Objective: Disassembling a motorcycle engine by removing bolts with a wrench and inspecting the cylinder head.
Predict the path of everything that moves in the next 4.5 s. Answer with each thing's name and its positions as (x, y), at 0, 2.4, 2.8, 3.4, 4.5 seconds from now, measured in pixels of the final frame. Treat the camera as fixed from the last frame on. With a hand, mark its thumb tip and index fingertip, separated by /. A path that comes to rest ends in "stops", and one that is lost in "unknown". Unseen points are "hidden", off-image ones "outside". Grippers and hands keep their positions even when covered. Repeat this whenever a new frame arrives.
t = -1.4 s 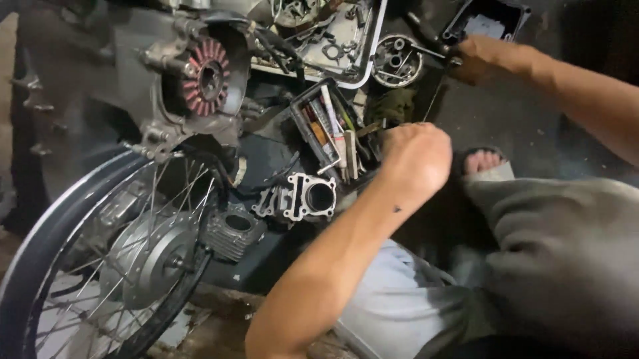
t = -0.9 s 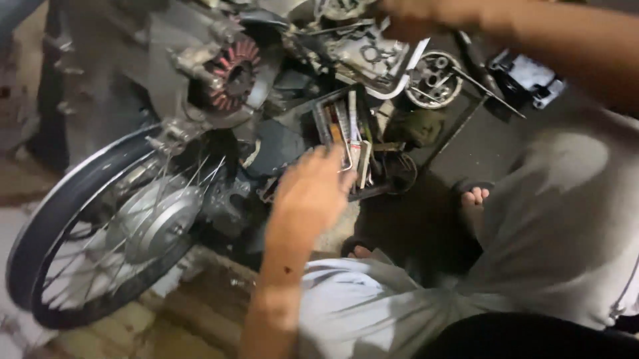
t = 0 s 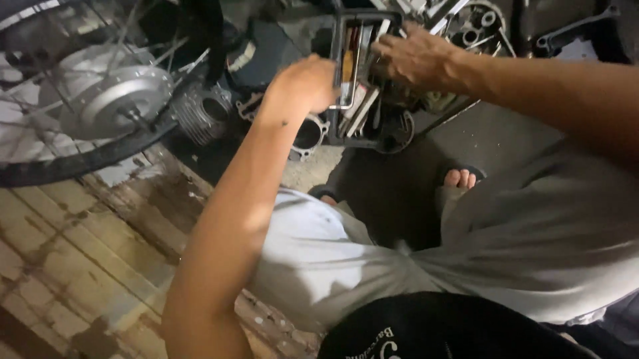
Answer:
L-shaped metal wrench: (353, 80) (339, 69) (334, 63) hidden hidden
left hand: (327, 93)/(325, 87) (317, 61)/(314, 63) (307, 54)/(305, 54) (322, 41)/(312, 46) (349, 88)/(348, 76)
right hand: (400, 68)/(384, 64) (385, 133)/(378, 125) (363, 123)/(363, 118) (355, 66)/(365, 68) (347, 100)/(354, 96)

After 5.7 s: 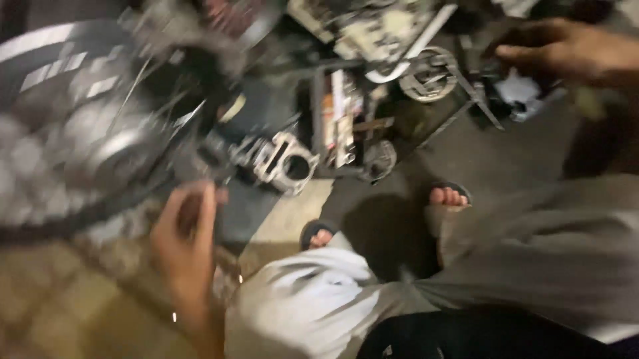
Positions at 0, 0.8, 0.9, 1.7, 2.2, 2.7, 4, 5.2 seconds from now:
grey cylinder head with cover: outside outside outside outside (594, 59) (322, 38) (323, 96) (309, 85)
left hand: (213, 200)/(212, 189) outside outside (547, 76)/(553, 111) (418, 3)/outside (229, 137)/(265, 92) (303, 197)/(310, 209) (234, 264)/(205, 210)
right hand: (501, 59)/(496, 61) outside outside outside outside unknown

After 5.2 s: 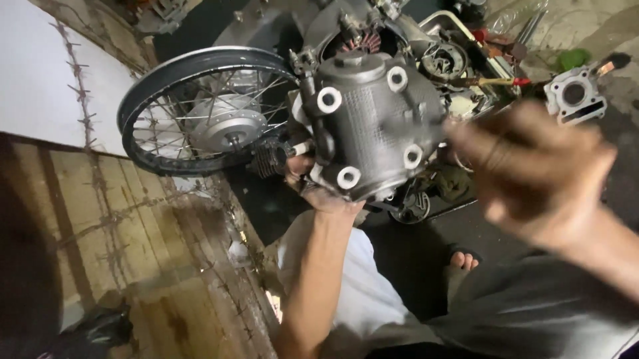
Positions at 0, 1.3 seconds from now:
grey cylinder head with cover: (363, 125) (350, 119)
left hand: (308, 159)/(316, 117) (296, 149)/(349, 95)
right hand: (462, 138)/(457, 133) (448, 161)/(440, 143)

